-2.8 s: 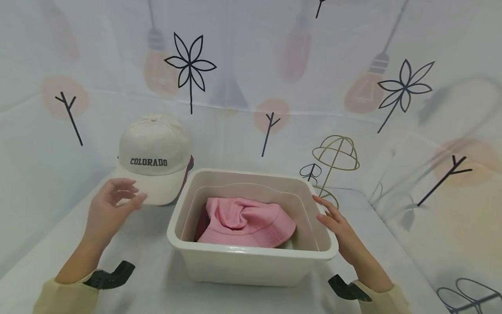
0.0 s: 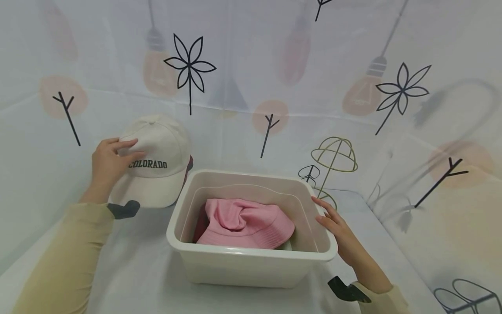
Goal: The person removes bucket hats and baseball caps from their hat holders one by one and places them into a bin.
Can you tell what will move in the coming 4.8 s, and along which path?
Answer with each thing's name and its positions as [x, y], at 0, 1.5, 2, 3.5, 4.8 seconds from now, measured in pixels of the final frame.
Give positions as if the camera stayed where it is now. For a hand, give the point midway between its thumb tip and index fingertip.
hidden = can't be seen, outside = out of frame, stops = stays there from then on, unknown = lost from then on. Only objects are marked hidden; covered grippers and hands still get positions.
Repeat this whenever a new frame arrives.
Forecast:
white Colorado baseball cap: [154, 160] [147, 130] [152, 122] [228, 153] [258, 213]
left hand: [143, 147] [128, 117] [131, 107] [207, 138] [257, 190]

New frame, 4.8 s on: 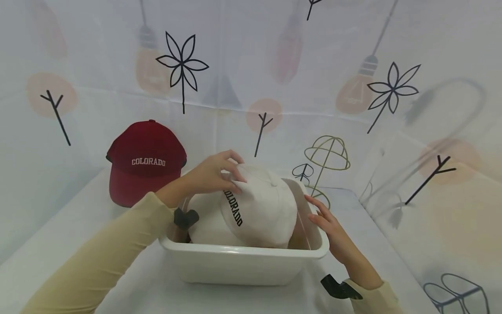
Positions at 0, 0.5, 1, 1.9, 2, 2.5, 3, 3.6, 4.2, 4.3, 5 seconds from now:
white Colorado baseball cap: [249, 211] [251, 219] [259, 221] [269, 226] [269, 225] [255, 225] stops
left hand: [249, 188] [258, 202] [260, 212] [255, 246] [255, 246] [249, 224] [236, 201] [204, 180] [149, 179] [142, 180] [124, 160]

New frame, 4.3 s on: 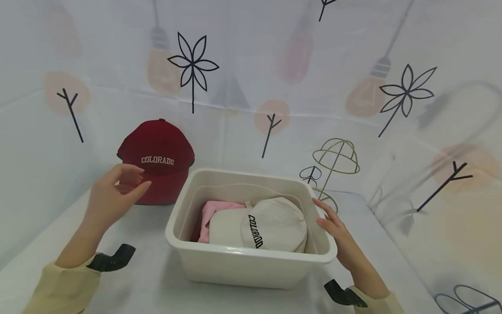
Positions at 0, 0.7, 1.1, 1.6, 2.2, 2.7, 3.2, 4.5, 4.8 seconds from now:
red Colorado baseball cap: [157, 160] [157, 160] [157, 160] [158, 158] [158, 158] [157, 158] [158, 161] [153, 132] [155, 123]
left hand: [151, 178] [134, 158] [138, 150] [150, 141] [149, 145] [143, 145] [139, 143] [131, 110] [131, 98]

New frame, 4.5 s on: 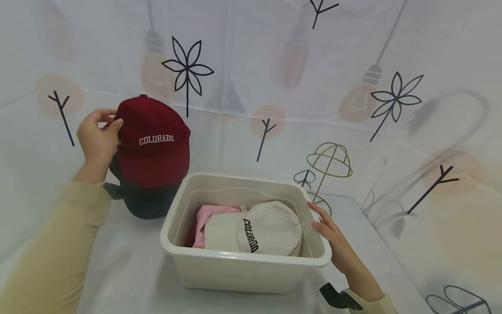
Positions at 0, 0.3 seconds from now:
left hand: [124, 115] [124, 103]

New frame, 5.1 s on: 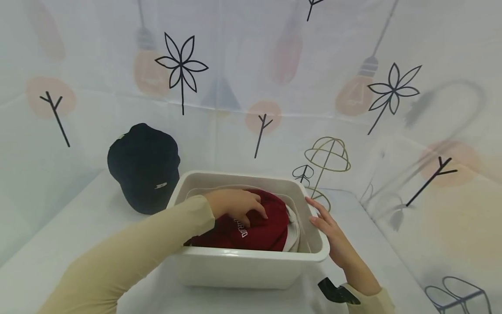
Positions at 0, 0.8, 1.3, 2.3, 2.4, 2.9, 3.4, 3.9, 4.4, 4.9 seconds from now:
left hand: [264, 224] [255, 213] [241, 199] [196, 172] [192, 170] [167, 168] [145, 167] [143, 161] [141, 168] [135, 161]

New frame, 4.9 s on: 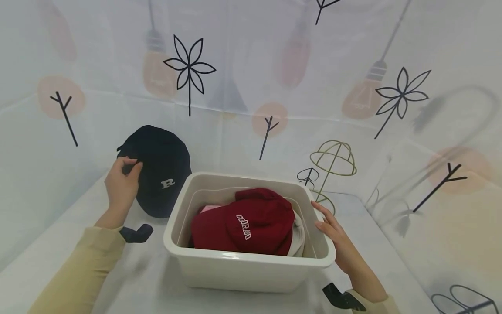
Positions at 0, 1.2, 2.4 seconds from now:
black baseball cap with letter R: [158, 170] [157, 155] [168, 121]
left hand: [142, 162] [132, 130] [132, 95]

